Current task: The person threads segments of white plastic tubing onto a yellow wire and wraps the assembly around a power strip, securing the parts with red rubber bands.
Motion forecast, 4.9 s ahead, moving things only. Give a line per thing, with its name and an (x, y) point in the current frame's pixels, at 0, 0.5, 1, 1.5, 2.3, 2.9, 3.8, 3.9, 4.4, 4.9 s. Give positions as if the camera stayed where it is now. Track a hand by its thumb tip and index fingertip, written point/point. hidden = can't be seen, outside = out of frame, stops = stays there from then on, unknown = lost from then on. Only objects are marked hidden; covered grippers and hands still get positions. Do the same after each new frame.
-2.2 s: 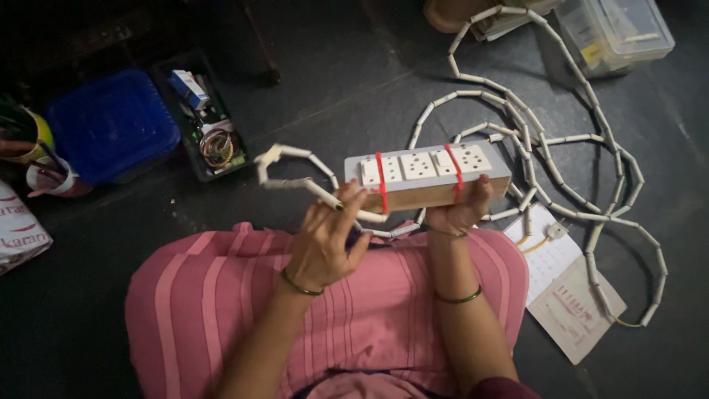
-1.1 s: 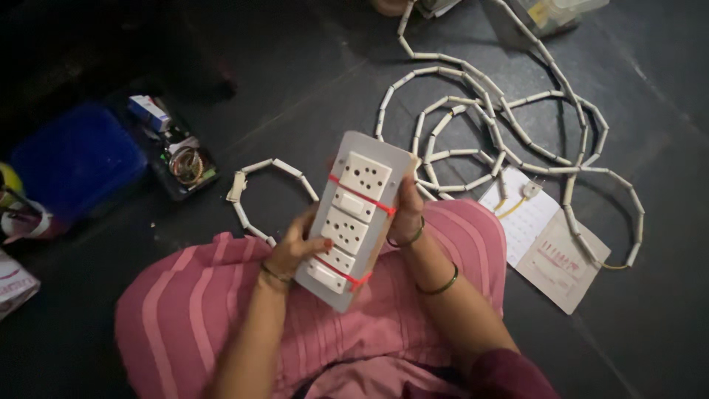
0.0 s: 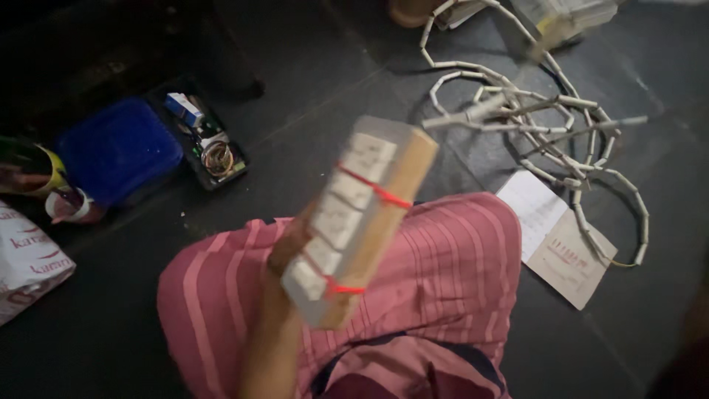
wooden power strip with red bands: (358, 222) (393, 261) (392, 267) (438, 282) (350, 289) (198, 285) (338, 200) (348, 244) (416, 305) (419, 274)
yellow cord covered in white tube segments: (532, 122) (530, 154) (517, 176) (572, 214) (512, 136) (511, 140) (507, 146) (512, 150) (500, 141) (513, 134)
left hand: (306, 239)/(334, 194) (354, 290)/(370, 223) (372, 311)/(347, 235) (372, 324)/(375, 235) (320, 390)/(303, 236) (214, 398)/(163, 271) (318, 254)/(280, 166) (321, 282)/(317, 201) (337, 359)/(379, 272) (381, 336)/(371, 232)
right hand: (626, 131)/(637, 128) (441, 259)/(433, 234) (456, 276)/(424, 249) (417, 249)/(380, 231) (357, 213)/(345, 205) (363, 203)/(358, 198) (520, 142)/(515, 85) (531, 156)/(519, 93) (348, 260)/(344, 236) (355, 254)/(355, 244)

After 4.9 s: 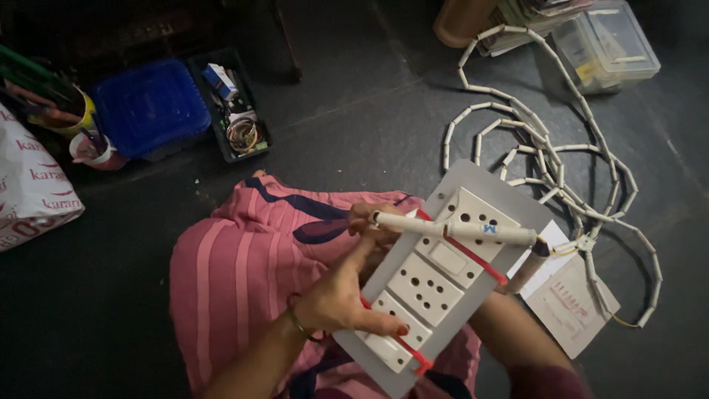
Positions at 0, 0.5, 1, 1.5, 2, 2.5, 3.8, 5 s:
wooden power strip with red bands: (441, 277) (248, 174) (329, 243) (402, 345) (366, 229) (325, 210) (350, 205) (407, 211)
yellow cord covered in white tube segments: (543, 166) (533, 169) (524, 152) (526, 164) (529, 162) (526, 161) (512, 158) (512, 156)
left hand: (398, 329)/(399, 232) (288, 256)/(213, 202) (320, 276)/(291, 227) (360, 379)/(371, 306) (354, 301)/(322, 231) (340, 273)/(284, 236) (362, 271)/(319, 211) (369, 234)/(352, 217)
right hand: (370, 253)/(370, 243) (423, 226)/(422, 215) (490, 191)/(506, 189) (371, 198)/(384, 191) (366, 241)/(371, 229) (448, 197)/(453, 191) (360, 311)/(365, 281) (454, 254)/(438, 239)

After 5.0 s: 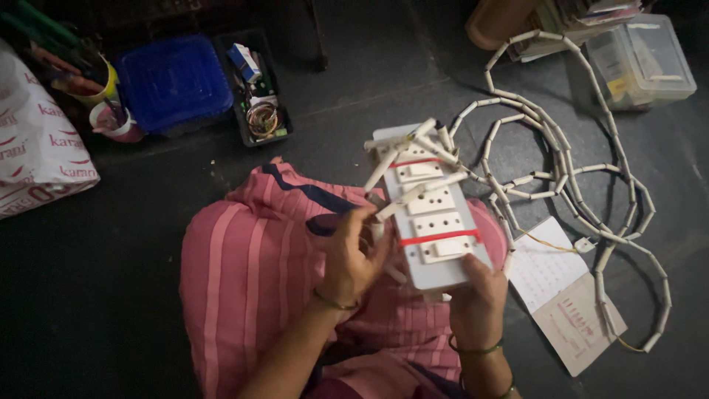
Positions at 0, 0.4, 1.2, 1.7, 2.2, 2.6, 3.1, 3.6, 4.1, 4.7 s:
wooden power strip with red bands: (430, 211) (497, 218) (430, 313) (394, 264) (397, 293) (398, 282) (367, 247) (369, 223) stops
yellow cord covered in white tube segments: (548, 166) (563, 163) (549, 166) (554, 163) (551, 166) (551, 167) (553, 173) stops
left hand: (390, 230)/(374, 211) (427, 236)/(433, 214) (375, 317)/(429, 272) (359, 283)/(386, 241) (336, 316)/(369, 296) (356, 327)/(382, 328) (370, 312)/(379, 317) (329, 280)/(314, 268) (351, 258)/(330, 215) (344, 263)/(334, 246)
right hand: (474, 260)/(457, 242) (620, 283)/(582, 240) (476, 230)/(444, 223) (427, 259)/(420, 243) (414, 264)/(405, 239) (435, 258)/(430, 222) (413, 241)/(415, 223) (403, 223)/(408, 196) (410, 217)/(403, 202) (449, 214)/(439, 201)

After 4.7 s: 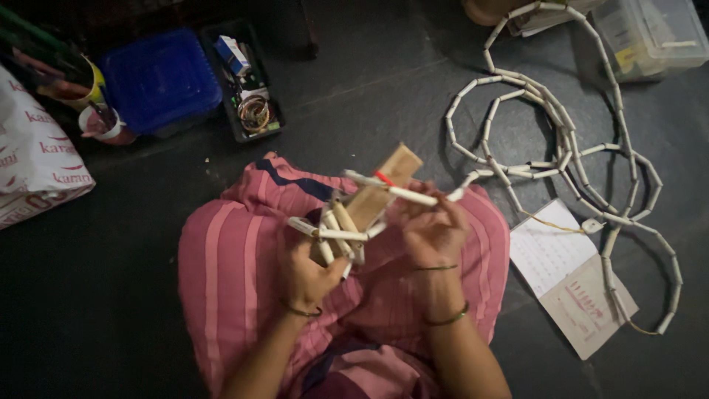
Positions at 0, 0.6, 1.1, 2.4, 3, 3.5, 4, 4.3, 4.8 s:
wooden power strip with red bands: (366, 205) (389, 204) (382, 223) (371, 185) (356, 192) (332, 187) (416, 158) (360, 168) (274, 202)
yellow cord covered in white tube segments: (559, 153) (558, 157) (543, 160) (530, 159) (519, 168) (533, 201) (545, 206) (532, 188) (528, 173)
left hand: (344, 252)/(333, 235) (340, 261)/(340, 244) (349, 267)/(358, 244) (338, 262)/(319, 228) (321, 256)/(321, 232) (315, 260)/(319, 234) (337, 254)/(343, 228) (312, 256)/(318, 226) (295, 280)/(304, 244)
right hand: (448, 197)/(438, 185) (469, 211)/(466, 209) (461, 221)/(417, 204) (459, 187)/(430, 168) (497, 189)/(461, 185) (696, 176)/(669, 169) outside (538, 220)/(556, 205) (370, 241)/(354, 161)

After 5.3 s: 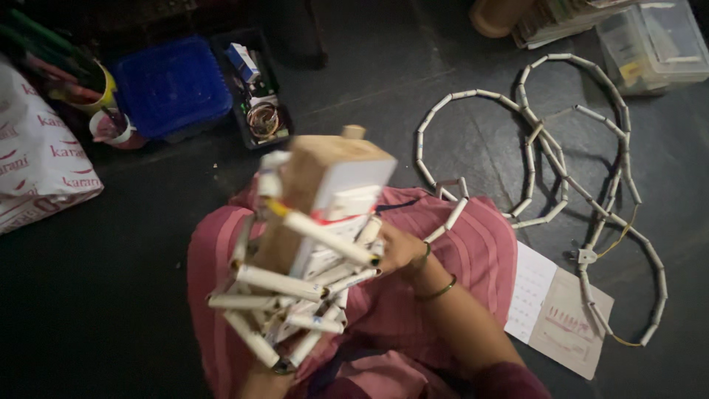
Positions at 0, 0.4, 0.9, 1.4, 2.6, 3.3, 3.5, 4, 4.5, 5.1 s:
wooden power strip with red bands: (316, 227) (354, 178) (359, 169) (337, 169) (390, 188) (394, 186) (395, 178) (365, 188) (320, 190) (382, 206)
left hand: (313, 315)/(325, 266) (260, 251)/(266, 213) (310, 236)/(281, 189) (253, 231)/(267, 211) (331, 262)/(297, 207) (369, 249)/(318, 184) (356, 243)/(300, 185) (348, 242)/(304, 194) (279, 229)/(278, 214) (358, 269)/(379, 253)
right hand: (373, 273)/(354, 228) (377, 237)/(374, 215) (380, 221)/(384, 185) (391, 234)/(388, 187) (392, 242)/(406, 179) (391, 237)/(404, 184) (399, 231)/(404, 183) (369, 245)/(382, 183) (410, 237)/(410, 206) (438, 232)/(429, 202)

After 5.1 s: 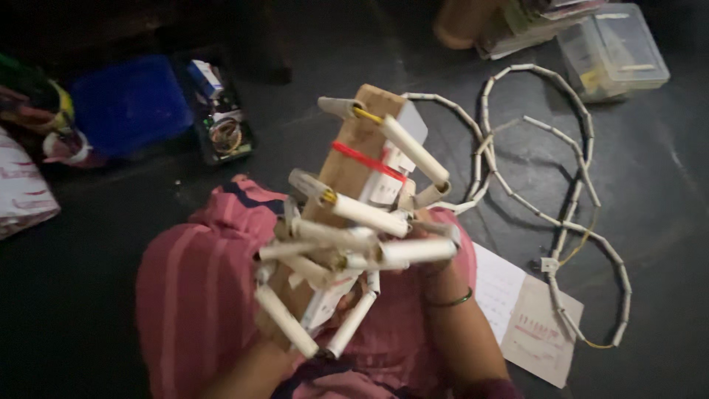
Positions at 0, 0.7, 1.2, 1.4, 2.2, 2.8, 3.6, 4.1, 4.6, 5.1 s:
wooden power strip with red bands: (343, 216) (416, 179) (407, 191) (398, 190) (337, 155) (382, 214) (307, 257) (307, 202) (296, 161) (351, 189)
yellow cord covered in white tube segments: (493, 194) (538, 184) (530, 189) (521, 190) (479, 181) (485, 196) (452, 194) (461, 191) (459, 184) (461, 196)
left hand: (320, 281)/(343, 263) (339, 246)/(323, 190) (392, 261)/(354, 200) (372, 264)/(341, 199) (276, 214)/(288, 211) (256, 226)/(309, 202) (301, 308)/(308, 192) (308, 264)/(279, 197) (284, 224)/(205, 174) (262, 221)/(246, 168)
right hand: (400, 240)/(391, 210) (476, 195)/(438, 165) (456, 205)/(418, 177) (436, 219)/(411, 191) (359, 221)/(385, 174) (412, 211)/(419, 194) (428, 190)/(431, 179) (417, 221)/(425, 216) (349, 260)/(343, 252) (343, 281)/(344, 229)

